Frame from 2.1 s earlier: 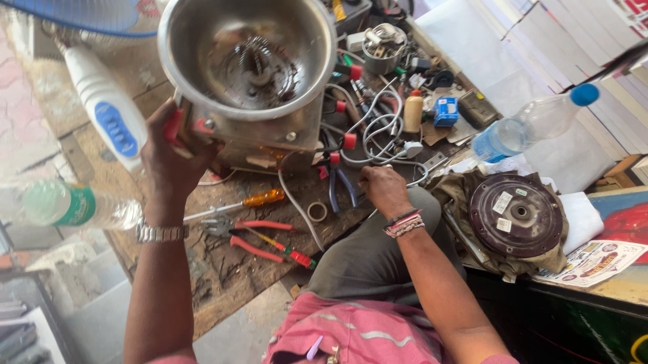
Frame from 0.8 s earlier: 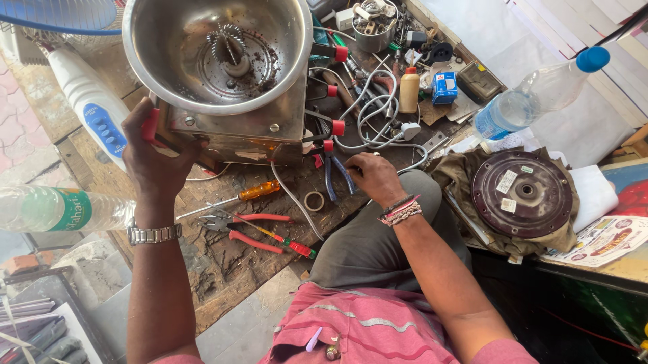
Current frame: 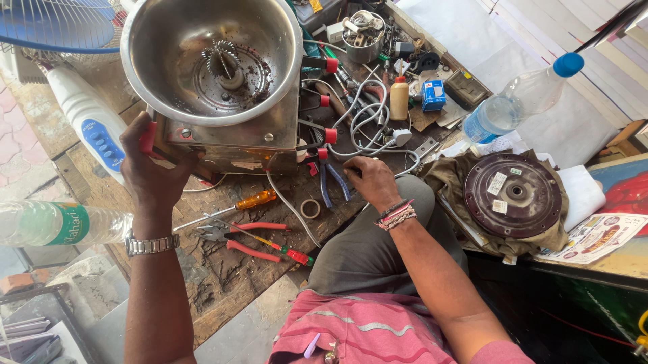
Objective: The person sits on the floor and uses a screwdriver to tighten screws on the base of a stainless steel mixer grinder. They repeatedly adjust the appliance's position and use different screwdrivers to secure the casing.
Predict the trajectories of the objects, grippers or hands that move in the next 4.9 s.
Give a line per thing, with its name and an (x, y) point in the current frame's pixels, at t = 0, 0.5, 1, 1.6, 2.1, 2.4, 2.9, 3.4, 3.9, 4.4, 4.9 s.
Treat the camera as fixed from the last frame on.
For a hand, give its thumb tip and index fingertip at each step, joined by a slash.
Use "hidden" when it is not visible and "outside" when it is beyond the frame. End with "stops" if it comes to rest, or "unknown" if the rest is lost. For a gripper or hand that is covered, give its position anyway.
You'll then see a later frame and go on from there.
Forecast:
stainless steel mixer grinder: (221, 92) (222, 87) (229, 35) (222, 15) (215, 32) (213, 65) (212, 95) (185, 104) (185, 104) (176, 108) (176, 108)
small green-handled screwdriver: hidden hidden hidden (322, 12) (372, 67) (329, 178) (294, 251) (250, 220) (255, 210) (240, 216) (208, 209)
left hand: (202, 151)/(144, 122) (203, 145)/(147, 116) (209, 94)/(165, 59) (200, 70)/(165, 24) (190, 105)/(130, 62) (185, 140)/(122, 101) (186, 171)/(115, 133) (159, 173)/(89, 139) (163, 173)/(91, 137) (154, 176)/(80, 140) (153, 177)/(81, 139)
right hand: (346, 172)/(347, 166) (341, 115)/(346, 99) (335, 38)/(344, 26) (331, 12)/(333, 6) (360, 54)/(365, 51) (334, 178)/(335, 171) (291, 255)/(284, 256) (245, 221)/(236, 221) (250, 211)/(242, 212) (238, 212)/(229, 208) (202, 201)/(202, 193)

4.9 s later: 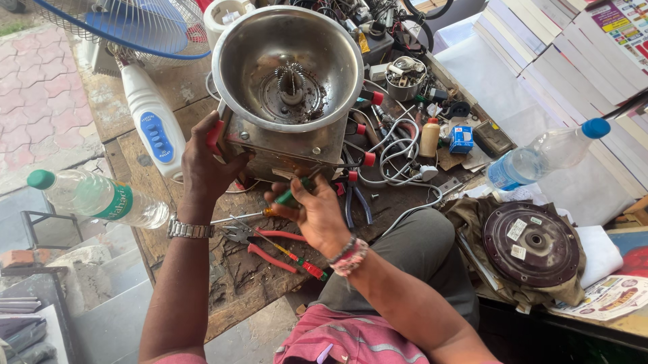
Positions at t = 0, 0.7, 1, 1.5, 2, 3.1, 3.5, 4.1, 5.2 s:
stainless steel mixer grinder: (287, 103) (284, 105) (288, 102) (284, 102) (288, 103) (280, 104) (281, 103) (297, 94) (303, 95)
small green-handled screwdriver: (295, 189) (332, 200) (339, 196) (308, 190) (300, 204) (301, 244) stops
small silver screw: (375, 196) (375, 196) (375, 196) (375, 196) (375, 196) (338, 183) (322, 177) (318, 168) (316, 168)
left hand: (251, 156)/(214, 114) (249, 157)/(210, 115) (253, 155)/(214, 113) (248, 155)/(213, 114) (249, 154)/(215, 115) (239, 153)/(208, 112) (241, 152)/(209, 113) (258, 141)/(227, 106) (268, 148)/(234, 109)
right hand: (295, 180)/(293, 175) (328, 191)/(314, 185) (334, 181)/(321, 178) (312, 167)/(302, 168) (304, 194)/(293, 198) (362, 191)/(366, 186) (316, 183)/(316, 177) (336, 165)/(333, 166) (345, 166)/(331, 167)

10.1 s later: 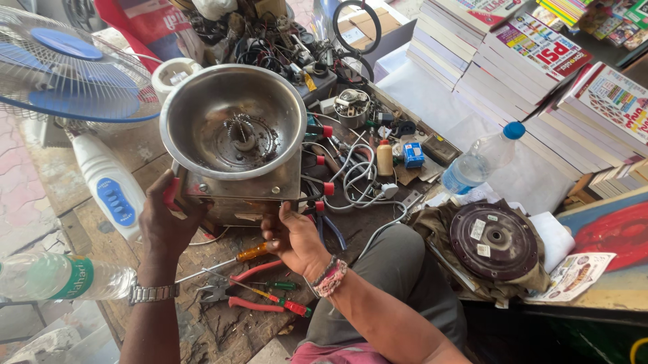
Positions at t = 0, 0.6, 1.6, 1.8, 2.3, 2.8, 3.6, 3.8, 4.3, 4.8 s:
long orange-handled screwdriver: (238, 257) (238, 257) (226, 265) (232, 262) (275, 280) (308, 291) (308, 292) (307, 293) (280, 303) (287, 299)
small silver screw: hidden (286, 198) (278, 208) stops
left hand: (209, 205)/(168, 175) (212, 196)/(180, 169) (197, 212)/(156, 184) (200, 206)/(159, 181) (208, 207)/(166, 180) (201, 214)/(160, 190) (197, 215)/(156, 188) stops
right hand: (287, 204)/(270, 214) (291, 199)/(279, 206) (237, 267)/(227, 255) (242, 265)/(242, 261) (284, 291)/(276, 284) (308, 303)/(300, 287) (303, 312)/(298, 289) (301, 315)/(297, 292) (274, 310)/(266, 300) (279, 290)/(272, 298)

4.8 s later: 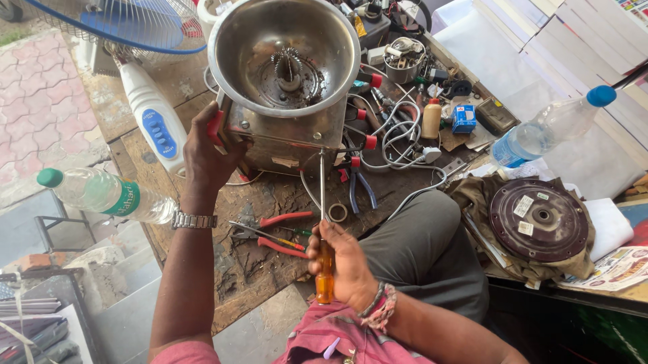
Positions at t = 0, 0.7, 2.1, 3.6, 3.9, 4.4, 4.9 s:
long orange-handled screwdriver: (324, 241) (341, 243) (377, 195) (335, 229) stops
small silver screw: hidden hidden hidden (382, 198) (329, 181) (230, 149) (231, 143)
left hand: (249, 143)/(213, 105) (250, 140)/(214, 102) (364, 195)/(365, 188) (382, 206)/(381, 197) (303, 180)/(306, 176) (227, 154)/(229, 152) (228, 148)/(230, 147)
right hand: (327, 225)/(318, 232) (331, 229)/(325, 224) (414, 135)/(413, 135) (386, 197)/(380, 192) (373, 186)/(368, 186) (341, 199)/(338, 199) (341, 198)/(337, 197)

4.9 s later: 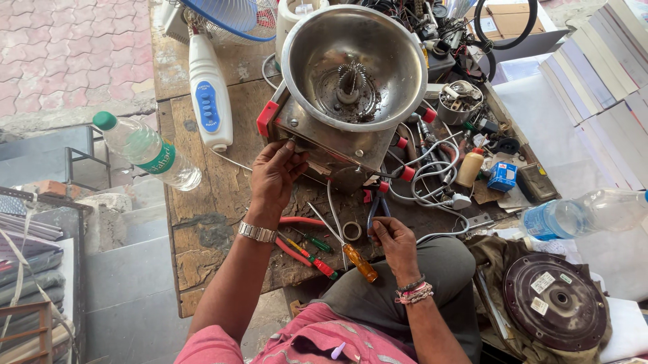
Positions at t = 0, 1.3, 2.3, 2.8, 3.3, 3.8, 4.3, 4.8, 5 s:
left hand: (288, 145)/(289, 145) (347, 146)/(350, 151) (358, 141)/(355, 144) (364, 143)/(356, 141) (354, 136)/(357, 143) (353, 136)/(351, 142) (355, 138)/(357, 144) (352, 144)/(353, 151) (353, 147)/(353, 153)
right hand: (375, 224)/(372, 221) (418, 232)/(416, 226) (423, 233)/(420, 228) (422, 234)/(420, 228) (424, 234)/(422, 228) (423, 235)/(422, 228) (428, 240)/(426, 233) (425, 245)/(423, 238) (428, 246)/(426, 239)

